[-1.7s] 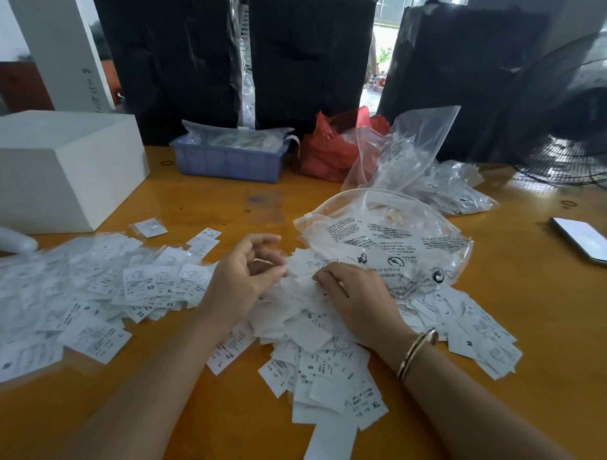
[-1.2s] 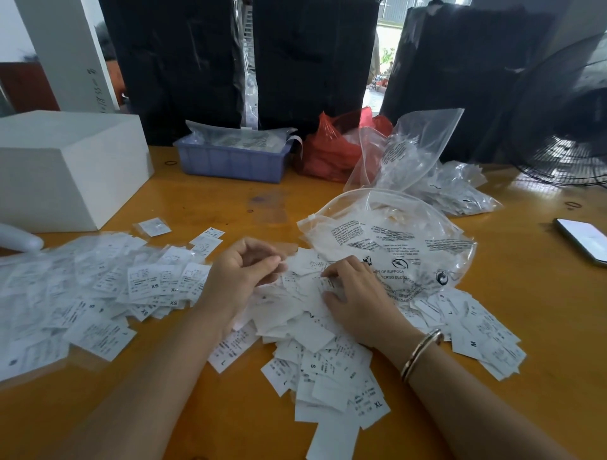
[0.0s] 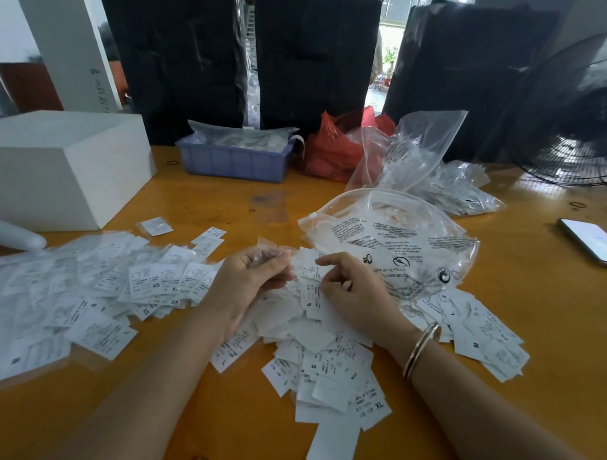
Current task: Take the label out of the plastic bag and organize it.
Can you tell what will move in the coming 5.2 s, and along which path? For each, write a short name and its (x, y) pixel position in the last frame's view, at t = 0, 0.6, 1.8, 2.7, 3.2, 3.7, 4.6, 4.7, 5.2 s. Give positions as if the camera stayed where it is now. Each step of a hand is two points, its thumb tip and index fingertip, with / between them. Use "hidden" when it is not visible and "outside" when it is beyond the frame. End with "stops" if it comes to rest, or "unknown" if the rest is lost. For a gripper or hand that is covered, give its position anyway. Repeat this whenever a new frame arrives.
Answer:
small clear plastic bag: (272, 254) (271, 252) (275, 257) (232, 248) (220, 260) (208, 272) stops
white printed label: (324, 272) (337, 258) (305, 270) (229, 249) (219, 260) (208, 272) stops
small clear plastic bag: hidden hidden hidden hidden hidden hidden (342, 227) (323, 239) (295, 265)
left hand: (288, 257)/(292, 262) (291, 259)/(289, 254) (301, 263)/(303, 260) (249, 246)/(235, 228) (242, 257)/(233, 228) (298, 284)/(310, 273) (303, 260)/(309, 249) (300, 253)/(308, 238) (290, 262)/(292, 261)
right hand: (320, 277)/(314, 259) (339, 256)/(334, 246) (318, 267)/(332, 228) (389, 199)/(377, 190) (376, 231)/(385, 245) (379, 216)/(381, 218) (357, 230)/(354, 210) (343, 249)/(338, 226) (353, 336)/(347, 310)

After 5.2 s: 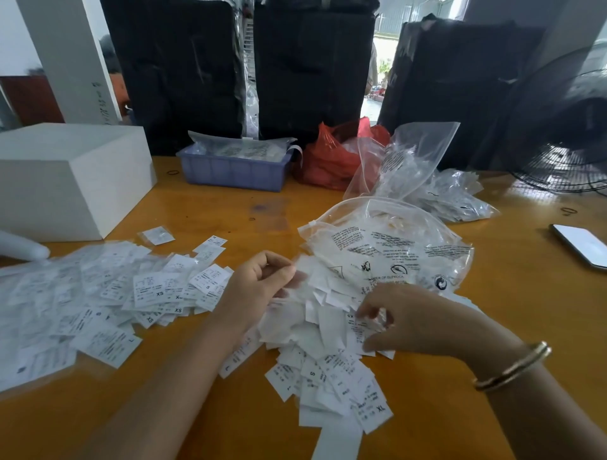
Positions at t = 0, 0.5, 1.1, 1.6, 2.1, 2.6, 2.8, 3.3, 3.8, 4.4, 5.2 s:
small clear plastic bag: (296, 272) (292, 271) (287, 271) (296, 271) (301, 276) (302, 275) (303, 276) (303, 274) (312, 284) (312, 280) (208, 254)
white printed label: hidden hidden hidden (330, 275) (331, 266) (328, 276) (340, 264) (331, 271) (325, 282) (319, 279) (208, 254)
left hand: (291, 269)/(293, 268) (299, 272)/(302, 261) (288, 268)/(289, 266) (305, 281)/(298, 263) (312, 283)/(310, 279) (312, 283)/(311, 276) (312, 284)/(311, 276) (310, 282)/(310, 275) (320, 283)/(325, 274) (313, 280)/(312, 274) (215, 259)/(209, 242)
right hand: (354, 341)/(347, 316) (351, 302)/(352, 313) (349, 297)/(355, 310) (356, 275)/(338, 275) (344, 269)/(346, 262) (343, 273)/(341, 268) (354, 263)/(355, 258) (347, 270)/(344, 265) (327, 282)/(318, 268) (331, 273)/(333, 268) (396, 205)/(383, 195)

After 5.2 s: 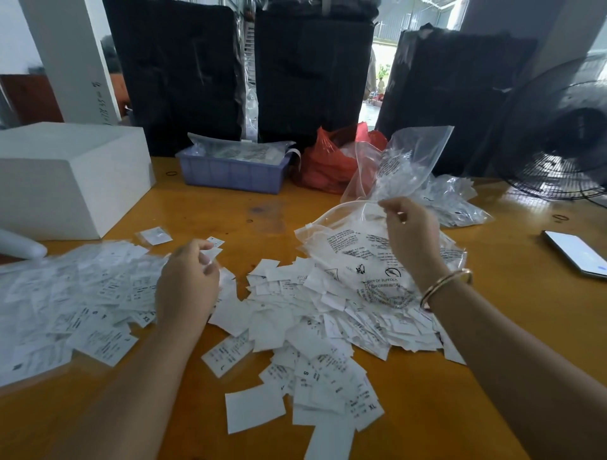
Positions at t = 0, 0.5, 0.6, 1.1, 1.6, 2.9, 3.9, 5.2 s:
small clear plastic bag: (206, 255) (179, 275) (173, 279) (173, 279) (173, 279) (173, 279) (173, 279) hidden
white printed label: (206, 255) (177, 279) (171, 284) (171, 284) (171, 284) (171, 284) (171, 284) hidden
small clear plastic bag: hidden hidden hidden (302, 258) (290, 275) (286, 267) (293, 281) hidden
white printed label: hidden hidden hidden hidden hidden (312, 275) (302, 285) hidden
left hand: (212, 260)/(207, 243) (215, 262)/(221, 247) (240, 263)/(251, 253) (299, 277)/(295, 243) (291, 278)/(285, 276) (288, 271)/(288, 259) (294, 274)/(301, 273) (211, 262)/(205, 252)
right hand: (391, 209)/(378, 199) (373, 249)/(377, 255) (376, 243)/(382, 255) (313, 262)/(310, 260) (310, 289)/(308, 282) (328, 264)/(326, 257) (314, 276)/(314, 272) (371, 250)/(380, 258)

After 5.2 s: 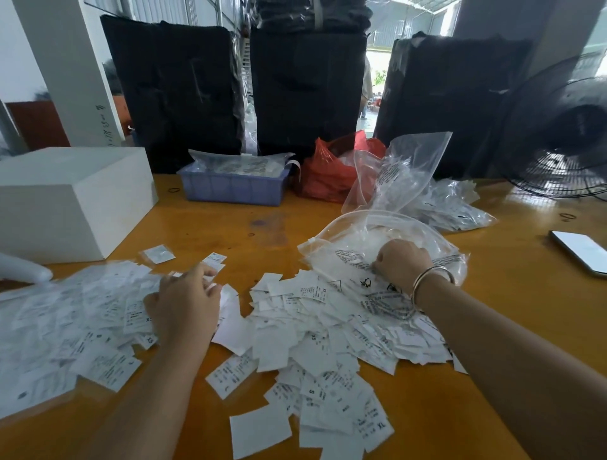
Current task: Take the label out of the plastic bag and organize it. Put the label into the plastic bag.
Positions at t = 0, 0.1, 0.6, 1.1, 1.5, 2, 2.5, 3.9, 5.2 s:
small clear plastic bag: hidden hidden (347, 221) (300, 291) (281, 280) (282, 274) (286, 284) (296, 294) (296, 303)
white printed label: hidden hidden hidden hidden hidden (337, 290) (339, 279) (322, 294) (312, 307)
left hand: (214, 279)/(207, 269) (212, 285)/(206, 272) (275, 276)/(276, 266) (298, 297)/(301, 291) (282, 284)/(282, 289) (277, 273)/(290, 280) (290, 289)/(293, 278) (299, 295)/(304, 291) (304, 304)/(303, 297)
right hand: (374, 259)/(384, 267) (379, 258)/(381, 264) (355, 231)/(354, 234) (306, 293)/(301, 293) (316, 294)/(313, 283) (331, 288)/(321, 287) (323, 283)/(328, 267) (305, 294)/(303, 294) (315, 310)/(299, 281)

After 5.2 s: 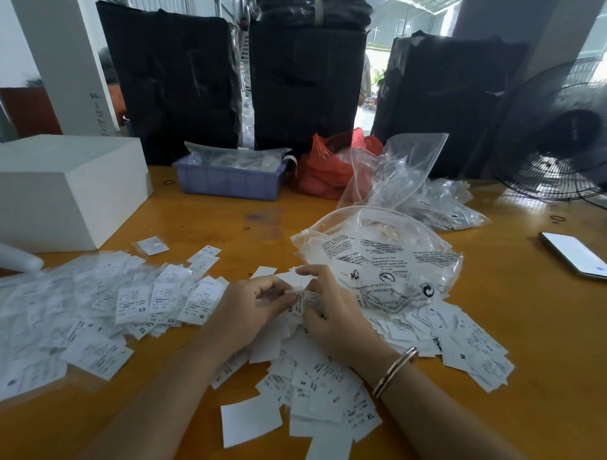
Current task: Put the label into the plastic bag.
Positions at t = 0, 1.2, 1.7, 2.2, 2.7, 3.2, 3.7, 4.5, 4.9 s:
small clear plastic bag: (289, 296) (284, 278) (277, 272) (284, 281) (282, 282) (288, 281) (287, 279) (287, 289) (291, 288)
white printed label: (305, 301) (310, 282) (317, 271) (312, 273) (309, 278) (317, 271) (320, 271) (303, 289) (294, 287)
left hand: (298, 297)/(297, 291) (285, 276)/(291, 290) (288, 279)/(283, 280) (293, 281)/(292, 273) (290, 280)/(293, 279) (283, 270)/(291, 277) (279, 267)/(290, 274) (298, 290)/(305, 292) (297, 291)/(300, 280)
right hand: (309, 304)/(293, 274) (317, 281)/(314, 275) (325, 273)/(323, 266) (320, 276)/(316, 268) (317, 280)/(313, 274) (325, 276)/(322, 267) (329, 272)/(324, 266) (307, 285)/(307, 269) (296, 282)/(290, 273)

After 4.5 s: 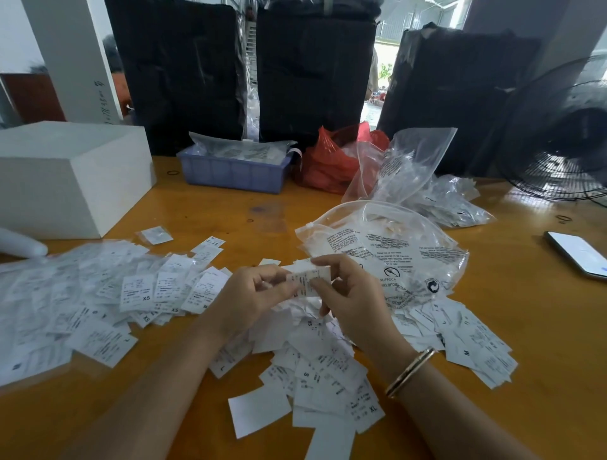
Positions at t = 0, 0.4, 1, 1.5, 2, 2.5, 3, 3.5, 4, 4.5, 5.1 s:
small clear plastic bag: (294, 280) (297, 279) (283, 272) (207, 266) (172, 278) stops
white printed label: (309, 281) (300, 279) (284, 272) (207, 266) (169, 283) stops
small clear plastic bag: hidden hidden hidden hidden hidden hidden (298, 270) (297, 282) (274, 263) (273, 259) (288, 269)
left hand: (303, 282)/(310, 285) (302, 283)/(305, 272) (285, 275)/(293, 262) (212, 264)/(199, 236) (243, 269)/(250, 250) (262, 275)/(272, 260) (299, 270)/(301, 251) (297, 272)/(299, 273) (267, 260)/(269, 257) (262, 257)/(264, 248) (295, 270)/(293, 273)
right hand: (312, 277)/(312, 262) (301, 275)/(295, 265) (303, 300)/(283, 262) (368, 251)/(377, 259) (371, 254)/(377, 261) (372, 233)/(374, 238) (302, 264)/(304, 246) (296, 274)/(295, 258) (298, 292)/(299, 259) (299, 276)/(291, 279) (292, 270)/(284, 268)

